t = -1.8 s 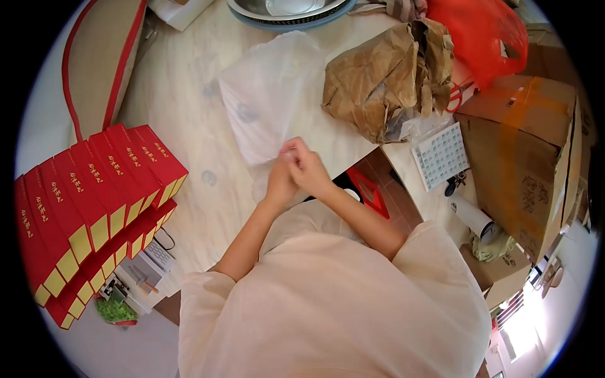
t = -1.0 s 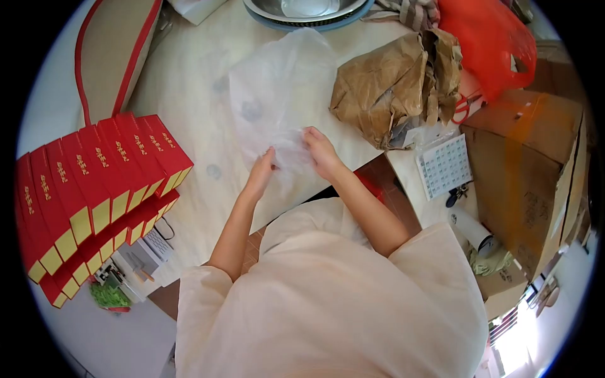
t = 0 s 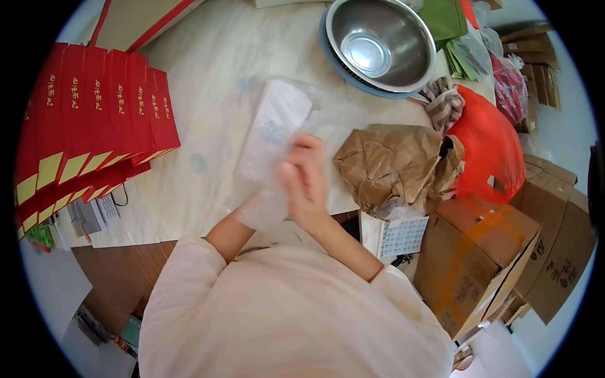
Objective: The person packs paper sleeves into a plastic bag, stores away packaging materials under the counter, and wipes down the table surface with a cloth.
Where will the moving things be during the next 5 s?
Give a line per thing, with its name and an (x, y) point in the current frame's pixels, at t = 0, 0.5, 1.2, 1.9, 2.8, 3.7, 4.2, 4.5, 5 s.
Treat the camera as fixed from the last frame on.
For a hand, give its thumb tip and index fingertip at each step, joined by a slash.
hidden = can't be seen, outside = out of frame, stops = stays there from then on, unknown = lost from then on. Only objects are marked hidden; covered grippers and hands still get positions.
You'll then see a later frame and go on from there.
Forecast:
clear plastic bag of white paper sleeves: (282, 137) (265, 120) (262, 139) (266, 154) (258, 192) (305, 217) (279, 168) (285, 161) (280, 168)
left hand: (310, 154)/(312, 138) (230, 198)/(221, 187) (250, 164)/(240, 173) (244, 179)/(271, 177) (245, 157)/(284, 147) (274, 203)/(306, 206) (227, 166)/(249, 161) (236, 158)/(221, 144) (240, 169)/(229, 167)
right hand: (284, 167)/(284, 166) (213, 143)/(213, 140) (259, 87)/(266, 74) (273, 132)/(276, 95) (271, 277)/(261, 278) (317, 180)/(308, 157) (312, 143)/(316, 133) (304, 141)/(317, 128) (306, 153)/(304, 146)

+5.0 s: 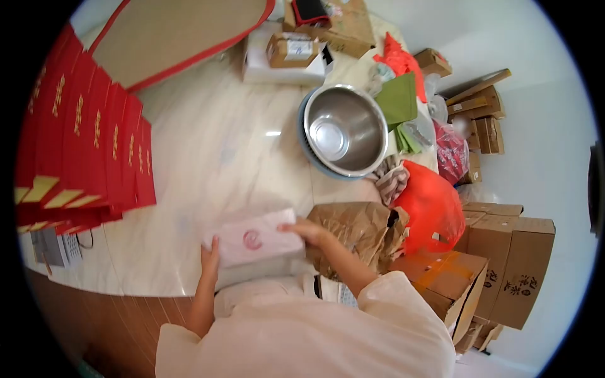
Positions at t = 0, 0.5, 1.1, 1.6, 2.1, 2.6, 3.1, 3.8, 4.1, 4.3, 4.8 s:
clear plastic bag of white paper sleeves: (255, 239) (301, 190) (389, 60) (345, 67) (344, 58) (346, 57) (360, 66) stops
translucent paper sleeve with green logo: (227, 151) (227, 151) (227, 151) (227, 151) (227, 151) (227, 151) (227, 151) (227, 151) (227, 151) (227, 151) (245, 120)
small cardboard box with white label: (292, 51) (292, 51) (292, 51) (292, 51) (292, 51) (292, 51) (289, 49) (341, 38) stops
left hand: (216, 237)/(203, 233) (221, 170)/(238, 162) (280, 162)/(282, 150) (278, 163)/(281, 152) (278, 162)/(282, 151) (277, 162)/(281, 150) (278, 162)/(282, 150) (278, 163)/(280, 152) (277, 161)/(279, 150) (274, 166)/(275, 157) (174, 240)/(154, 241)
right hand: (280, 228)/(275, 220) (361, 184)/(346, 175) (418, 46)/(411, 46) (371, 59)/(366, 63) (342, 66)/(346, 44) (331, 65)/(331, 51) (295, 60)/(291, 36) (343, 47)/(346, 28) (317, 60)/(317, 49) (251, 146)/(249, 121) (252, 151)/(250, 133)

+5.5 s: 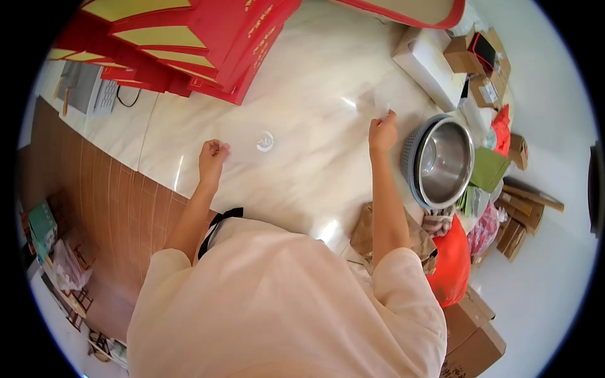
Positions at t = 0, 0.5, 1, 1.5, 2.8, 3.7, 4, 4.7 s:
translucent paper sleeve with green logo: (255, 144) (354, 175) (362, 263) (353, 262) (431, 152) hidden hidden hidden
translucent paper sleeve with green logo: (383, 102) (359, 183) (374, 272) (363, 268) (431, 152) hidden hidden hidden
crumpled brown paper bag: (388, 241) (388, 241) (388, 241) (388, 241) (358, 260) (281, 275) (270, 282) (259, 275)
large translucent plastic bag: hidden hidden hidden hidden hidden hidden (328, 278) (319, 232)
left hand: (227, 146)/(223, 144) (340, 228)/(352, 211) (375, 232)/(387, 225) (350, 261)/(348, 255) (438, 147)/(449, 139) (285, 275)/(302, 267) (268, 277)/(279, 284) (321, 227)/(334, 219)
right hand: (381, 119)/(387, 112) (365, 208)/(357, 194) (398, 290)/(395, 278) (389, 278)/(387, 269) (349, 295)/(361, 292) (307, 335)/(316, 325) (254, 304)/(296, 301) (254, 297)/(264, 298)

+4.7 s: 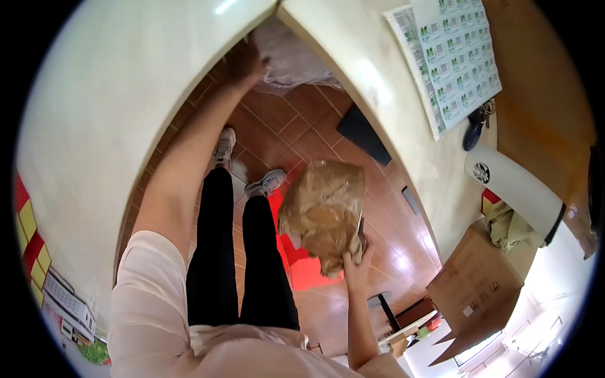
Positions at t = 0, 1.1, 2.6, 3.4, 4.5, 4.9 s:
crumpled brown paper bag: (323, 213) (260, 219) hidden hidden hidden hidden
large translucent plastic bag: (288, 61) (246, 131) (284, 146) (286, 71) stops
left hand: (272, 53)/(254, 23) (191, 232)/(192, 226) (210, 194)/(203, 173) (63, 230)/(69, 219) (60, 209)/(68, 195) (72, 201)/(83, 186)
right hand: (348, 253)/(365, 235) (321, 209)/(313, 200) (323, 176)/(330, 165) unknown

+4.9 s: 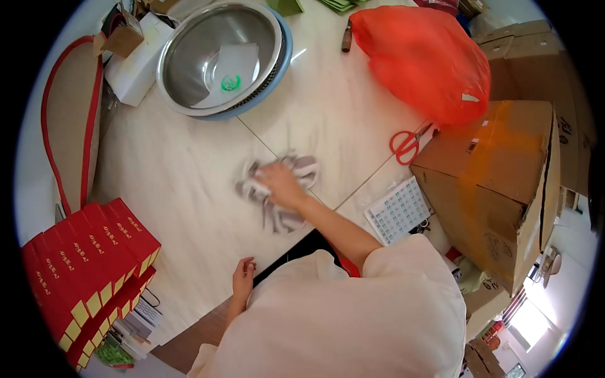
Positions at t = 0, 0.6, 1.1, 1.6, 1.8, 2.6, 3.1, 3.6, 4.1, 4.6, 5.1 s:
striped cloth: (279, 189) (283, 135) (223, 153) (188, 104) (178, 88) (183, 74) (134, 130) (157, 201) (139, 150) (203, 203) (223, 290)
left hand: (251, 264)/(252, 259) (244, 273)/(244, 268) (249, 290)/(247, 285) (254, 302)/(254, 298) (264, 310)/(265, 307) (251, 289)/(254, 287) (250, 284)/(249, 282) (251, 292)/(253, 288) (264, 295)/(264, 290) (278, 305)/(279, 300) (261, 317)/(264, 313)
right hand: (272, 194)/(259, 172) (258, 150)/(266, 110) (204, 164)/(217, 133) (163, 106)/(175, 80) (158, 95)/(165, 78) (169, 69)/(181, 53) (126, 146)/(117, 130) (166, 219)/(155, 228) (126, 159)/(120, 153) (208, 222)/(184, 216) (223, 295)/(211, 283)

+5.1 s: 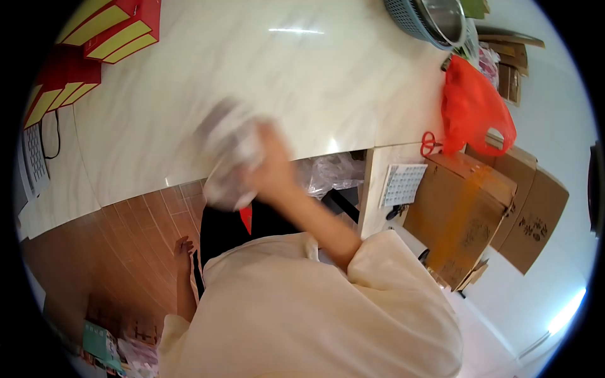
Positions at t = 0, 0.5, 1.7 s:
striped cloth: (232, 153) (279, 132) (138, 218)
left hand: (184, 242)/(188, 237) (178, 261)/(181, 257) (204, 267)/(205, 261)
right hand: (243, 157)/(253, 121) (255, 151)/(267, 122) (138, 238)/(116, 222)

